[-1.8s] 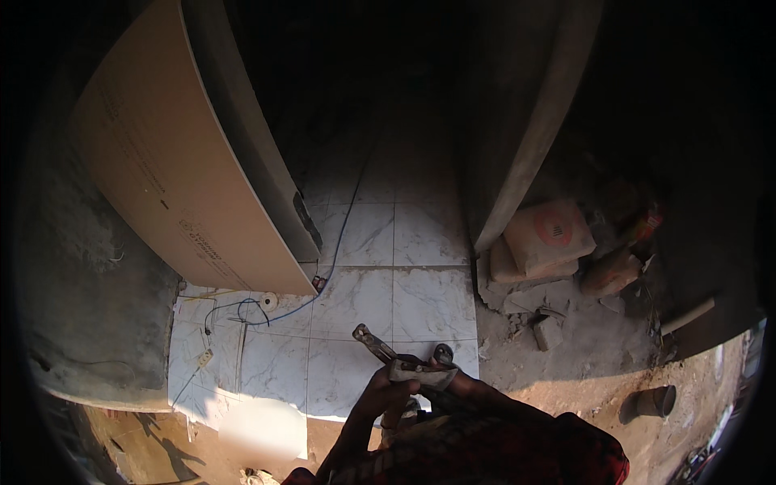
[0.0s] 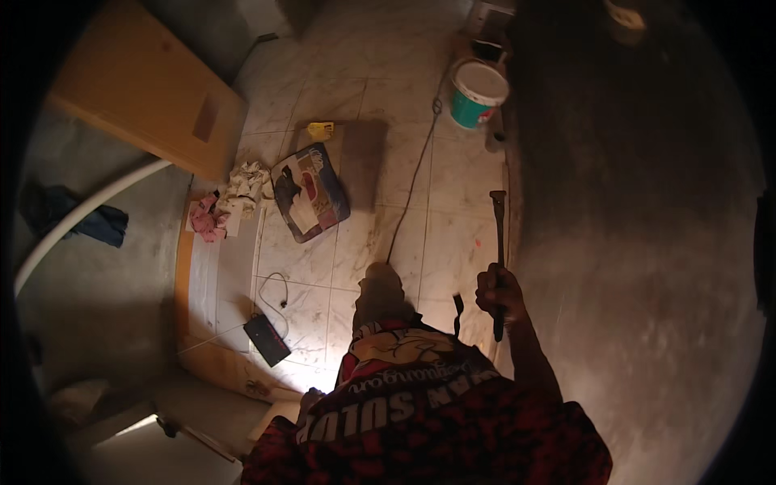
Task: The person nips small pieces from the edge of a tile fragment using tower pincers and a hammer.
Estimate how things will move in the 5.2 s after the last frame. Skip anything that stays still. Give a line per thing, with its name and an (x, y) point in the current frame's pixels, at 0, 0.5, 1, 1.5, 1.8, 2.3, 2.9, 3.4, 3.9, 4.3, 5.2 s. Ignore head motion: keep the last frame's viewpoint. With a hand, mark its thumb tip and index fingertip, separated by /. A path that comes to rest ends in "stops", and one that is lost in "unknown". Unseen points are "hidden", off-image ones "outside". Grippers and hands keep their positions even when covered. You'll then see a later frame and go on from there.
long metal tower pincers: (500, 255) (478, 74) outside outside outside outside outside outside outside outside outside
hatchet with wooden handle: hidden (330, 101) outside outside outside outside outside outside outside outside outside
left hand: (322, 381)/(321, 385) (331, 80)/(331, 87) outside outside outside outside outside outside outside outside outside
right hand: (487, 293)/(495, 286) (468, 85)/(472, 87) outside outside outside outside outside outside outside outside/(562, 0) outside

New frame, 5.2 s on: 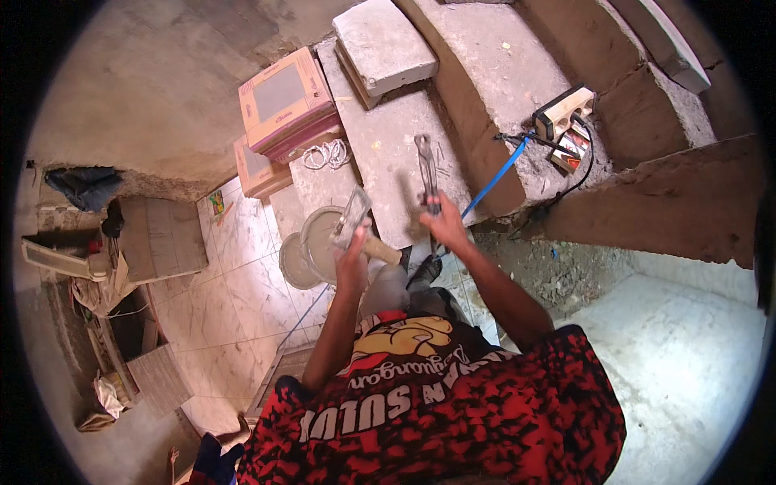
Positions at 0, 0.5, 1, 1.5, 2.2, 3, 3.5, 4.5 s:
long metal tower pincers: (429, 182) (478, 176) (484, 192) (475, 197) (474, 180) (473, 180) (460, 156) (446, 145)
hatchet with wooden handle: (364, 236) (426, 205) (427, 210) (423, 215) (420, 198) (422, 199) (414, 181) (418, 175)
left hand: (358, 230)/(365, 224) (434, 206)/(436, 189) (420, 179)/(432, 171) (443, 174)/(446, 173) (427, 162)/(434, 159) (430, 168)/(433, 164) (405, 176)/(406, 175) (410, 175)/(410, 169)
right hand: (424, 214)/(428, 196) (452, 200)/(467, 172) (452, 213)/(463, 210) (445, 217)/(456, 211) (444, 199)/(453, 198) (445, 201)/(453, 201) (436, 180)/(446, 181) (426, 172)/(436, 172)

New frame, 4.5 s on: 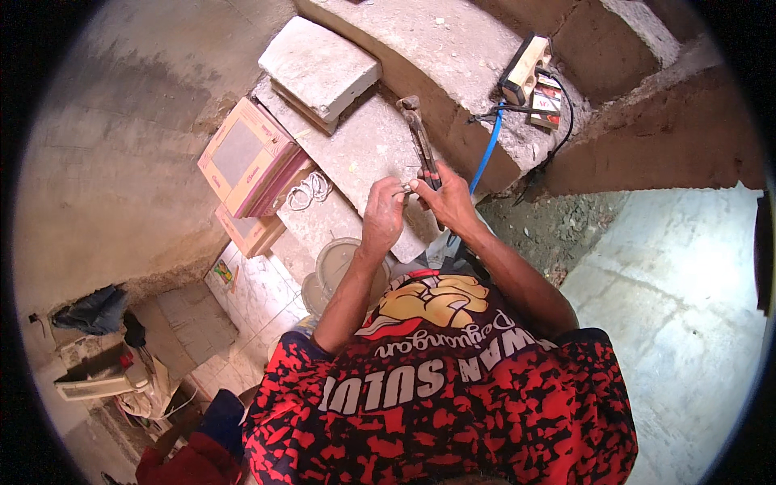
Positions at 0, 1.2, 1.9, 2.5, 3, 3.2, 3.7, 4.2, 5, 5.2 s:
long metal tower pincers: (423, 148) (420, 170) (424, 169) (423, 189) (427, 197) (477, 166) (432, 189) (422, 185) (470, 161) (431, 181)
hatchet with wooden handle: (407, 189) (414, 182) (404, 183) (412, 190) (409, 188) (410, 190) (392, 182) (400, 177) (404, 176) (407, 181)
left hand: (400, 193)/(398, 186) (408, 183)/(406, 179) (402, 186)/(392, 174) (414, 198)/(402, 187) (416, 198)/(401, 189) (417, 199)/(402, 188) (397, 194)/(379, 170) (402, 183)/(389, 166) (410, 185)/(395, 174) (414, 190)/(400, 178)
right hand: (414, 183)/(424, 178) (453, 219)/(440, 186) (456, 219)/(448, 183) (463, 228)/(453, 193) (469, 233)/(451, 201) (474, 233)/(470, 194) (457, 224)/(453, 194) (453, 220)/(445, 186) (463, 209)/(462, 171) (465, 209)/(456, 180)

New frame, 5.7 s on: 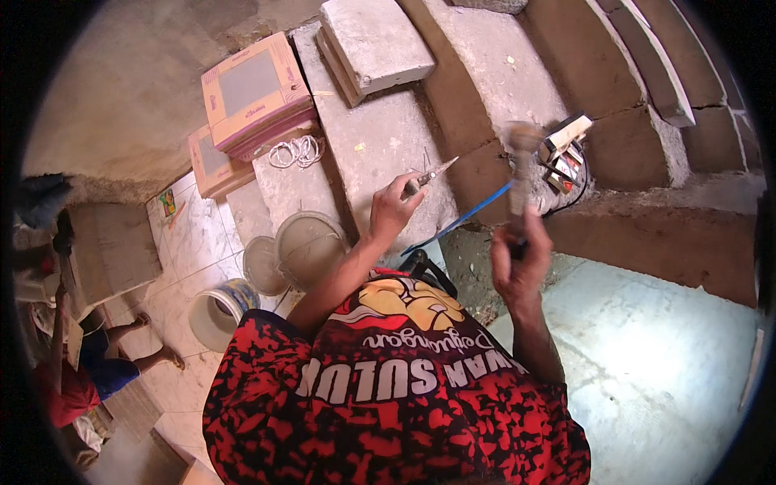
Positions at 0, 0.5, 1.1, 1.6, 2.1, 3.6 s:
long metal tower pincers: (520, 192) (568, 230) (486, 192) (569, 228) (557, 266) (533, 198)
hatchet with wooden handle: (423, 179) (429, 182) (427, 190) (433, 186) (435, 184) (438, 174)
left hand: (424, 192)/(416, 178) (428, 195)/(421, 179) (425, 202)/(419, 186) (432, 198)/(426, 182) (433, 196)/(427, 180) (438, 184)/(433, 168)
right hand: (498, 237)/(518, 206) (504, 240)/(529, 213) (486, 239)/(496, 211) (500, 246)/(514, 227) (504, 240)/(514, 220) (510, 242)/(535, 217)

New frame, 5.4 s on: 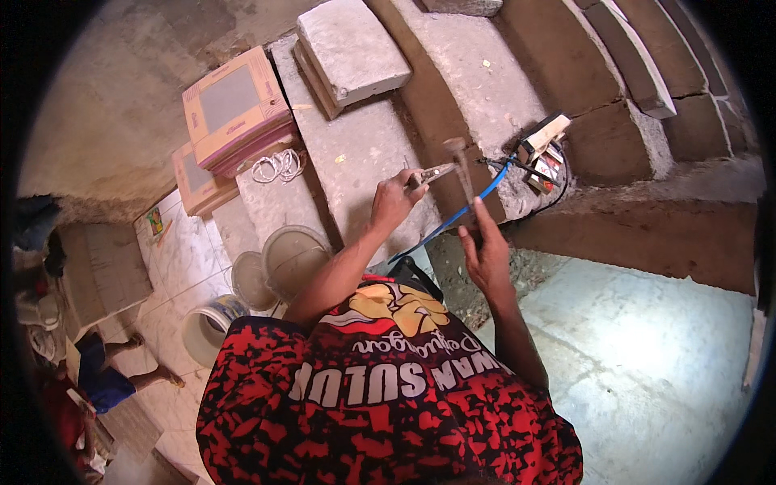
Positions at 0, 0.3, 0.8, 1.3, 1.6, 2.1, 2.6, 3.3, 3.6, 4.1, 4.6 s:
long metal tower pincers: (468, 188) (545, 202) (585, 275) (483, 211) (604, 270) (563, 269) (468, 198) (590, 287) (469, 194) (438, 206) (434, 181)
hatchet with wooden handle: (426, 177) (434, 178) (440, 180) (449, 185) (442, 182) (449, 184) (449, 185) (447, 183) (447, 183) (409, 175) (411, 175)
left hand: (425, 189)/(418, 176) (431, 190)/(426, 175) (437, 192)/(432, 176) (446, 196)/(444, 180) (440, 194)/(436, 179) (446, 194)/(443, 177) (444, 198)/(442, 182) (444, 193)/(441, 176) (440, 194)/(438, 179) (404, 189)/(400, 173) (406, 190)/(402, 174)
right hand: (462, 233)/(473, 200) (486, 231)/(497, 218) (517, 231)/(527, 237) (488, 234)/(491, 229) (538, 240)/(546, 236) (531, 243)/(536, 246) (484, 236)/(488, 226) (533, 238)/(544, 239) (467, 235)/(478, 223) (446, 256)/(449, 243) (444, 241)/(448, 225)

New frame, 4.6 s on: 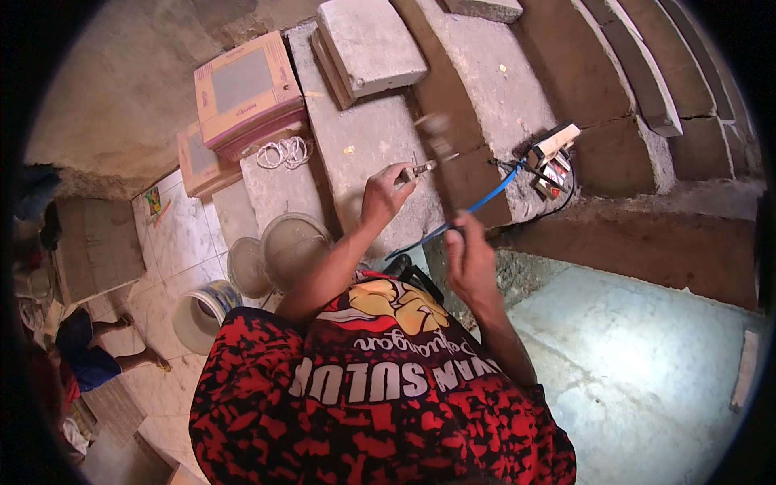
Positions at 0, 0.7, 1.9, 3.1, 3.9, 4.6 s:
long metal tower pincers: (445, 176) (459, 187) (561, 243) (580, 270) (612, 259) (499, 169)
hatchet with wooden handle: (420, 170) (433, 172) (450, 172) (452, 170) (450, 175) (454, 177)
left hand: (414, 184)/(411, 168) (428, 186)/(425, 169) (443, 183)/(440, 167) (448, 180)/(446, 164) (444, 185)/(443, 171) (448, 186)/(448, 172)
right hand: (451, 237)/(455, 220) (463, 235)/(468, 218) (506, 252)/(504, 224) (530, 254)/(521, 226) (538, 247)/(523, 218) (486, 221)/(485, 216)

